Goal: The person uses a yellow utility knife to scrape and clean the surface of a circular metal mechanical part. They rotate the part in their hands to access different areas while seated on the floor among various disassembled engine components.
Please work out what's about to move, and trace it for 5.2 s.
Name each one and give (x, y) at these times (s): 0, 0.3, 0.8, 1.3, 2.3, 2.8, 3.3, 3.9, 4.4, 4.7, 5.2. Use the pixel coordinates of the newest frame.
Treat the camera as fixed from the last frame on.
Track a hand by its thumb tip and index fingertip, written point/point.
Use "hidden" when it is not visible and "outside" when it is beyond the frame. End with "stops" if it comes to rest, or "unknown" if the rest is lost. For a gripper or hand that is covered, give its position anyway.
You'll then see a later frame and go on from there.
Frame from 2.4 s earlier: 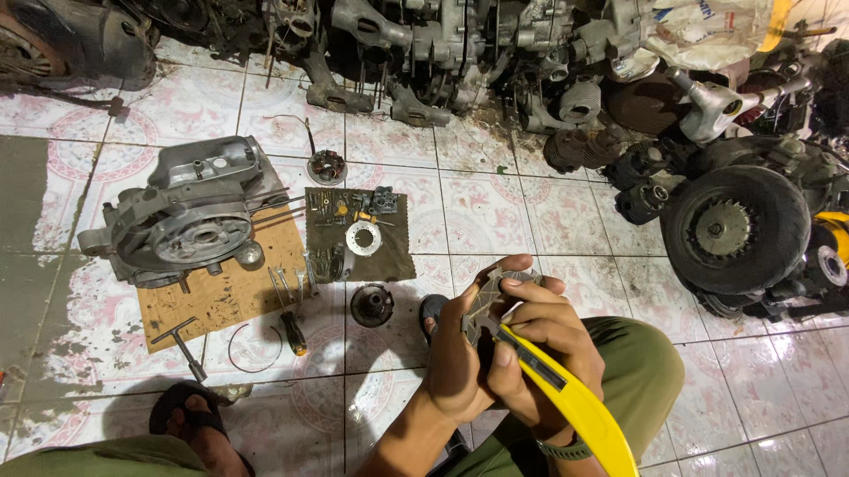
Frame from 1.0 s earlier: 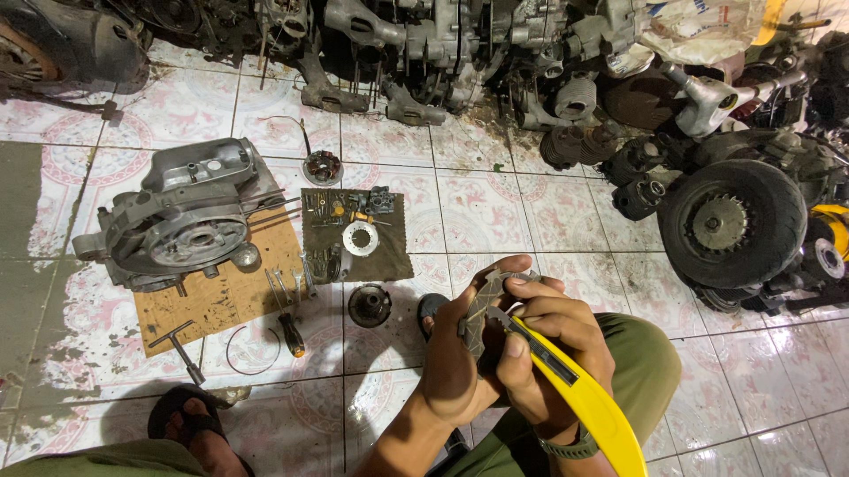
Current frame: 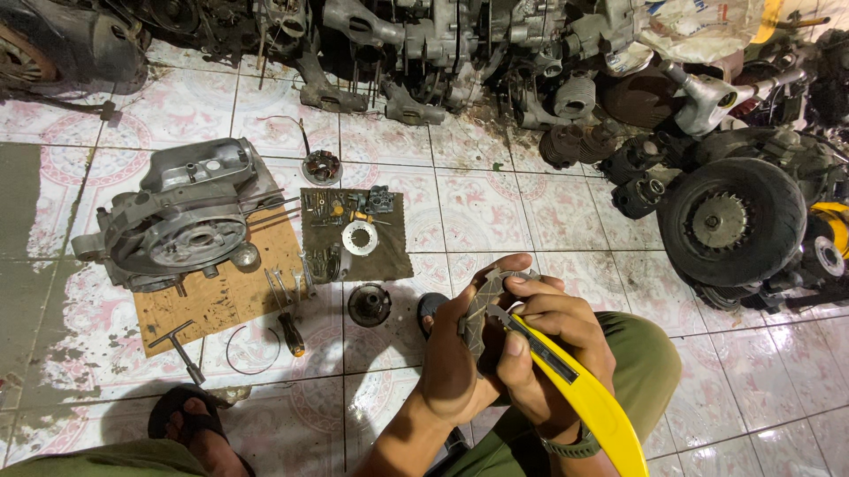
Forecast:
yellow utility knife: (585, 391) (588, 388) (592, 388) (589, 383) (592, 389) (589, 387) (592, 387) (589, 389) (663, 397) (621, 367) (589, 352)
grooved ring-shaped clutch plate: (495, 315) (494, 315) (496, 318) (494, 317) (496, 319) (494, 320) (496, 320) (495, 318) (511, 330) stops
left hand: (471, 296)/(525, 270) (470, 296)/(525, 269) (474, 295)/(526, 271) (471, 296)/(524, 270) (476, 296)/(529, 273) (475, 297)/(529, 273) (477, 296)/(530, 274) (476, 299)/(530, 274) (470, 290)/(543, 280) (470, 296)/(549, 285) (474, 289)/(528, 295)
right hand: (513, 345)/(531, 335) (514, 340)/(531, 328) (518, 336)/(534, 326) (517, 333)/(537, 325) (520, 337)/(536, 328) (518, 335)/(535, 327) (519, 335)/(538, 326) (518, 338)/(534, 328) (602, 356)/(623, 336) (586, 318)/(605, 299) (539, 324)/(580, 285)

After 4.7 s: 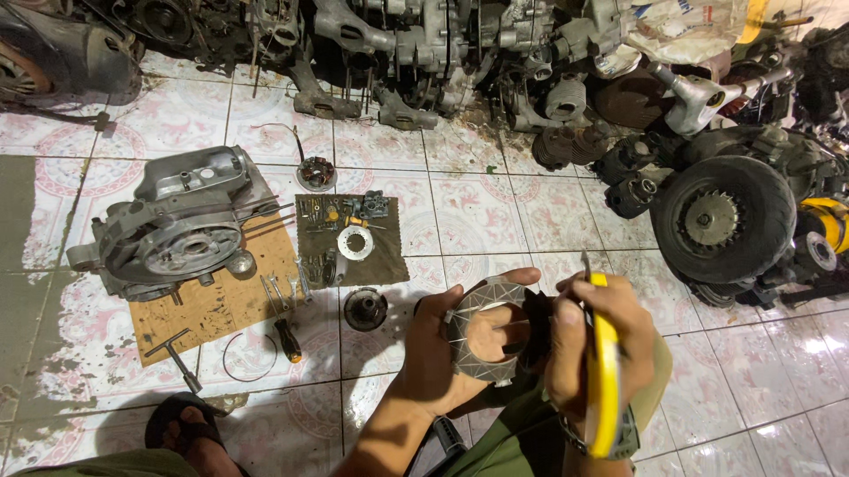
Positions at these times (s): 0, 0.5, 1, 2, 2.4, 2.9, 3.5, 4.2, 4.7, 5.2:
yellow utility knife: (605, 360) (574, 347) (650, 354) (621, 359) (619, 361) (611, 363) (610, 365) (620, 366) stops
left hand: (459, 295)/(536, 283) (463, 288)/(516, 293) (458, 292)/(534, 294) (458, 287)/(526, 304) (458, 288)/(525, 306) (459, 288)/(522, 305) (461, 289)/(524, 307) (461, 289)/(523, 306) (463, 292)/(523, 309) (462, 290)/(528, 304)
right hand: (570, 313)/(589, 294) (526, 321)/(565, 281) (579, 321)/(569, 304) (533, 332)/(553, 315) (533, 330)/(553, 316) (526, 333)/(548, 319) (527, 332)/(545, 317) (538, 327)/(562, 313) stops

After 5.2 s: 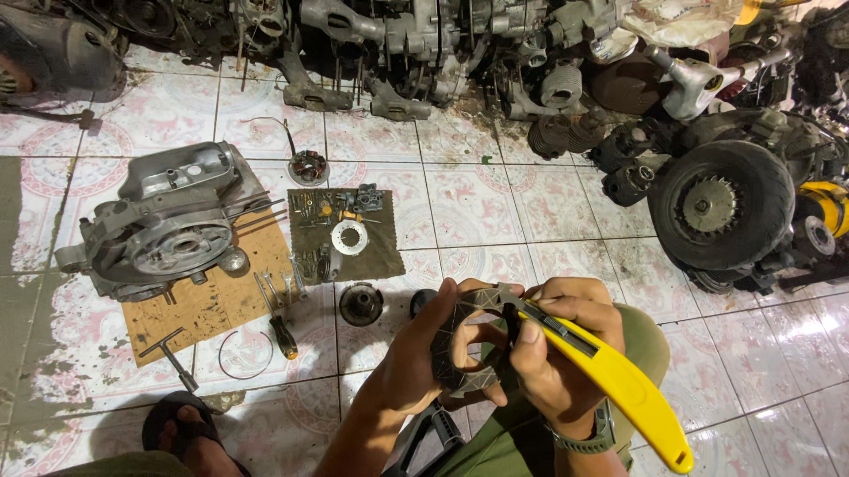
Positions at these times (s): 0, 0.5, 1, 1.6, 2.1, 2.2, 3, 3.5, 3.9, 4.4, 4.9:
yellow utility knife: (610, 370) (609, 372) (607, 373) (604, 376) (606, 379) (606, 378) (595, 388) (601, 391) (598, 389) (588, 394) (589, 400)
right hand: (527, 330)/(553, 314) (528, 330)/(552, 314) (525, 330)/(550, 315) (525, 332)/(550, 317) (525, 332)/(552, 317) (524, 332)/(551, 318) (515, 347)/(538, 329) (520, 358)/(546, 334) (515, 351)/(539, 332) (510, 355)/(535, 336) (512, 360)/(539, 344)

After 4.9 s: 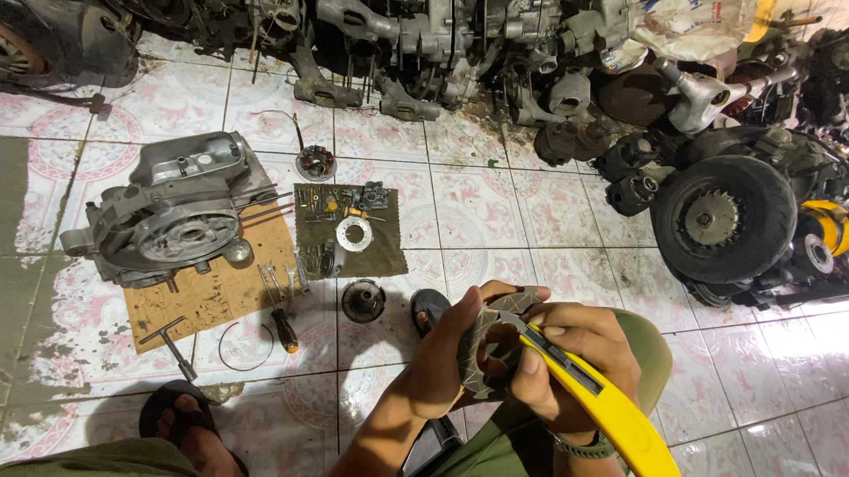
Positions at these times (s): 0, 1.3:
yellow utility knife: (604, 400) (589, 410)

